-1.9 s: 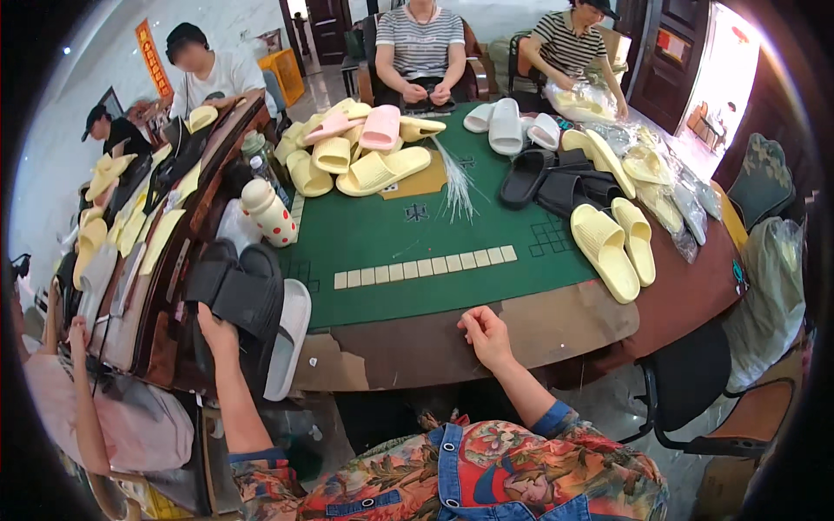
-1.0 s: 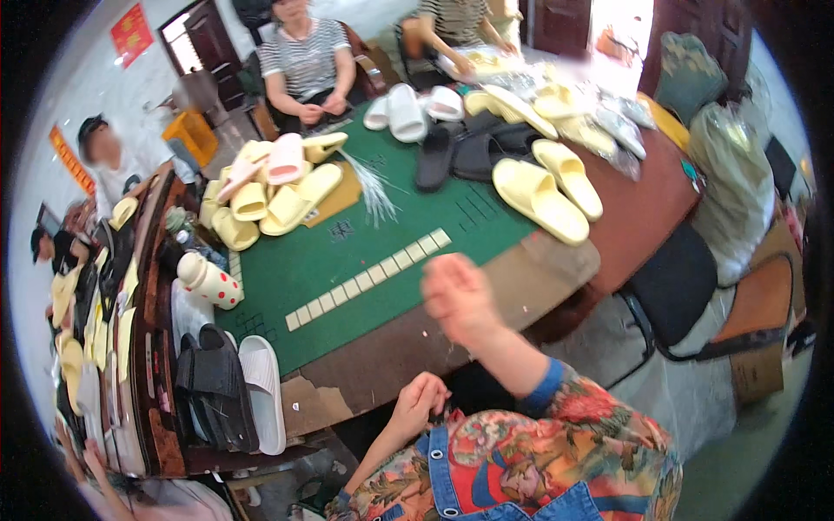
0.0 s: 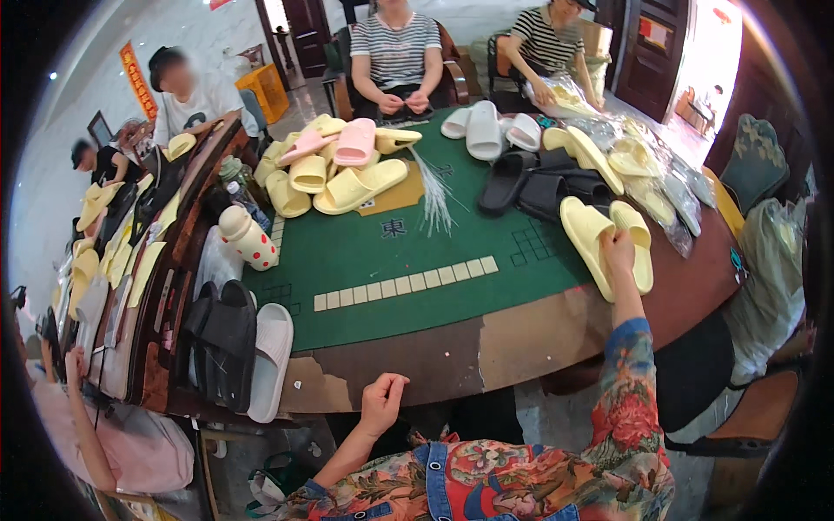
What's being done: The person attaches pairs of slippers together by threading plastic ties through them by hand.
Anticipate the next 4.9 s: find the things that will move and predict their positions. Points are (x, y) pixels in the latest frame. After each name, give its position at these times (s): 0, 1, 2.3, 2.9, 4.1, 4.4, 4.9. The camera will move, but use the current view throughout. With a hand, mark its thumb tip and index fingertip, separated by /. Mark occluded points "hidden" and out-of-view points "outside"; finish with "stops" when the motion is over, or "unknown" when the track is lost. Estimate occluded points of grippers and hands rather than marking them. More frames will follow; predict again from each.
pair of yellow slippers: (607, 245) (616, 238) (376, 364) (376, 364) (389, 366) stops
thin clear plastic tie: hidden hidden (401, 382) (411, 387) (355, 350) (362, 345) (397, 323)
left hand: (400, 380)/(403, 382) (397, 384)/(400, 386) (406, 415)/(394, 375) (324, 414)/(328, 418) (343, 319)/(343, 328) (355, 314)/(352, 320) (386, 291)/(384, 296)
right hand: (604, 233)/(613, 236) (618, 224)/(625, 235) (415, 369)/(403, 379) (505, 310)/(495, 305) (360, 365)/(358, 373) (361, 362)/(361, 371) (417, 352)/(406, 351)

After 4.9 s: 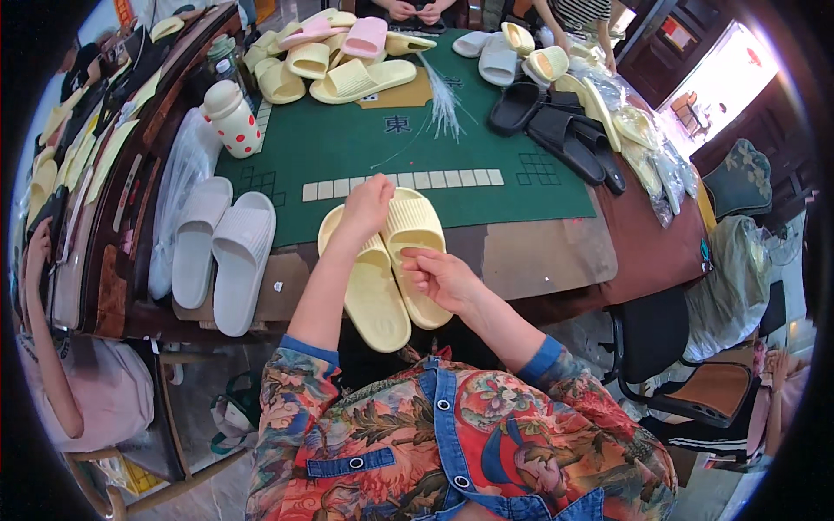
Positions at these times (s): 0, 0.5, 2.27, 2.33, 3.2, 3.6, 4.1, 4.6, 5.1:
pair of yellow slippers: (388, 264) (385, 267) (385, 264) (385, 264) (391, 267) (396, 281) stops
thin clear plastic tie: (397, 221) (398, 220) (383, 215) (383, 215) (366, 205) (366, 183) (362, 197) (371, 194) (377, 196)
left hand: (390, 185)/(384, 191) (397, 193)/(395, 204) (380, 189)/(374, 193) (380, 190)/(374, 194) (334, 172)/(338, 176) (357, 176)/(361, 181) (350, 192)/(355, 192) (359, 193)/(359, 195) (369, 196)/(369, 196)
right hand: (418, 255)/(405, 253) (399, 238)/(396, 239) (395, 233)/(392, 229) (394, 233)/(392, 228) (409, 252)/(405, 244) (378, 187)/(371, 187) (374, 201)/(375, 205) (390, 191)/(378, 187) (386, 194)/(385, 194)

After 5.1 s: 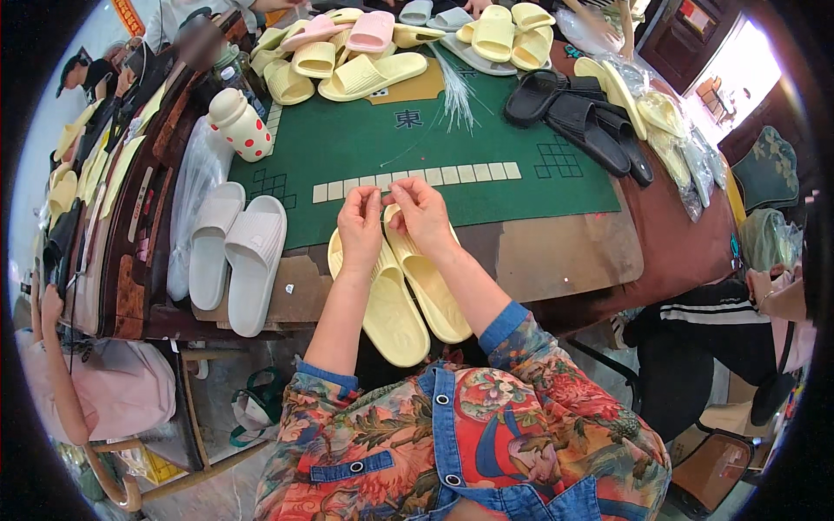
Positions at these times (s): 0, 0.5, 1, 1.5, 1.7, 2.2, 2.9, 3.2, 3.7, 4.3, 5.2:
left hand: (376, 193)/(377, 193) (378, 190)/(380, 190) (373, 192)/(376, 192) (387, 196)/(389, 199) (387, 196)/(388, 200) (389, 196)/(390, 200) (386, 196)/(387, 201) (387, 196)/(388, 201) (388, 197)/(388, 202) (392, 194)/(375, 174) (444, 248)/(433, 208)
right hand: (394, 191)/(393, 191) (389, 191)/(388, 190) (383, 198)/(384, 200) (398, 182)/(394, 190) (398, 181)/(393, 190) (395, 184)/(390, 190) (396, 183)/(395, 188) (403, 178)/(398, 189) (399, 182)/(400, 192) (411, 175)/(406, 186) (623, 190)/(611, 197)

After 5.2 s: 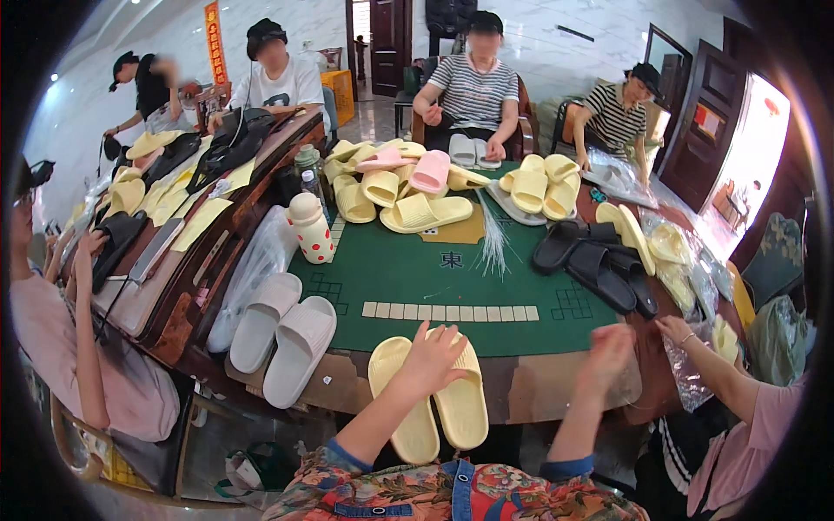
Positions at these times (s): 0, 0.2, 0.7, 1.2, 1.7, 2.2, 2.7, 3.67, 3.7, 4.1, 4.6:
pair of yellow slippers: (429, 391) (428, 392) (412, 384) (360, 372) (263, 336) (267, 330) stops
pair of yellow slippers: (725, 344) (725, 344) (725, 344) (725, 344) (725, 344) (725, 344) (725, 344) (648, 313) (645, 312) (632, 321) (507, 369)
thin clear plastic tie: hidden hidden hidden hidden hidden hidden (476, 399) (420, 368) (420, 367) (427, 369) (425, 375)
left hand: (467, 373)/(463, 340) (457, 417)/(450, 408) (425, 375)/(405, 378) (361, 376)/(357, 351) (260, 325)/(249, 319) (267, 329)/(253, 317) (463, 413)/(466, 420) (409, 390)/(404, 400) (410, 390)/(405, 400) (417, 391)/(408, 399) (407, 385)/(405, 391)
right hand: (619, 325)/(609, 333) (521, 344)/(513, 348) (464, 372)/(464, 363) (520, 361)/(515, 368) (510, 370)/(508, 376) (501, 370)/(501, 375) (500, 373)/(491, 383) (643, 301)/(660, 299) (646, 304)/(664, 301) (635, 321)/(638, 317) (503, 363)/(510, 360)

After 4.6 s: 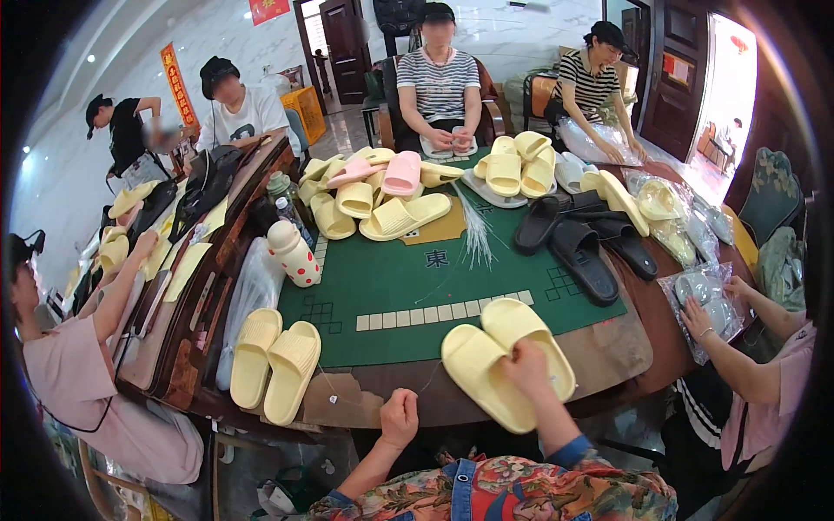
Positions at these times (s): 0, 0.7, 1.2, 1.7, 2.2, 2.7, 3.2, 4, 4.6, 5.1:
pair of yellow slippers: (508, 362) (433, 366) (433, 366) (431, 364) (436, 364) (440, 360) (438, 363) (441, 369) stops
thin clear plastic tie: (427, 380) (424, 393) (477, 397) (435, 402) (419, 391) (399, 345) (395, 345) (438, 330) (440, 327) (420, 328)
left hand: (412, 394)/(410, 399) (421, 401)/(428, 405) (395, 426)/(397, 427) (425, 424)/(424, 423) (384, 376)/(392, 379) (385, 334)/(386, 338) (384, 331)/(388, 332) (427, 309)/(428, 316) (431, 314)/(431, 317) (399, 301)/(404, 302)
right hand: (505, 356)/(512, 351) (440, 393)/(429, 386) (545, 331)/(533, 341) (462, 384)/(449, 386) (456, 405)/(460, 409) (414, 364)/(422, 367) (408, 367)/(416, 365) (450, 351)/(446, 354) (446, 350)/(443, 348) (448, 361)/(447, 357)

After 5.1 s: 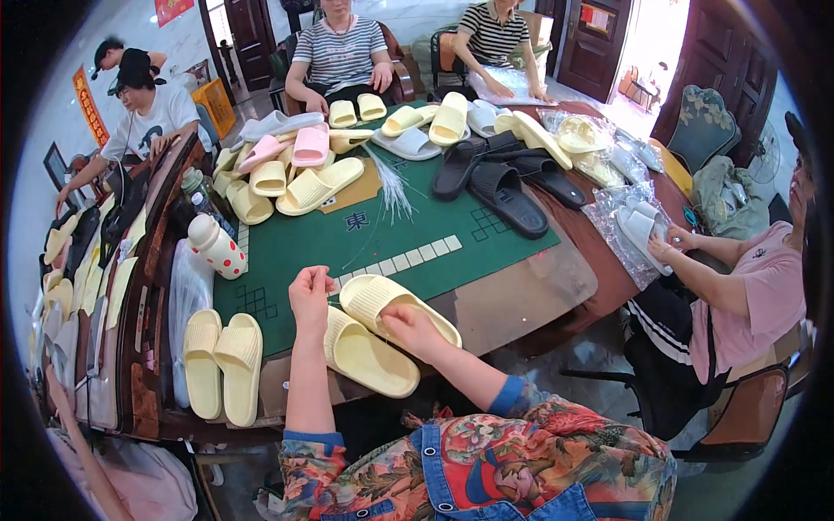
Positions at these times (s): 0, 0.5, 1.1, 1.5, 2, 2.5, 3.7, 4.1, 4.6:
pair of yellow slippers: (384, 332) (377, 337) (377, 337) (377, 337) (377, 337) (377, 337) (376, 335) (362, 345) (271, 365)
thin clear plastic tie: (349, 292) (344, 291) (351, 275) (346, 288) (346, 291) (363, 281) hidden hidden hidden
left hand: (322, 269)/(328, 269) (332, 284)/(339, 284) (333, 279)/(341, 279) (340, 294)/(344, 294) (347, 295)/(351, 295) (365, 296)/(352, 281) (389, 309)/(381, 289) (370, 349)/(337, 336) (261, 358)/(252, 357)
right hand: (385, 319)/(382, 315) (348, 299)/(345, 288) (365, 277)/(367, 279) (353, 288)/(356, 287) (347, 292)/(349, 290) (367, 273)/(368, 278) (590, 235)/(587, 238) (406, 305)/(408, 304) (378, 337)/(383, 335)

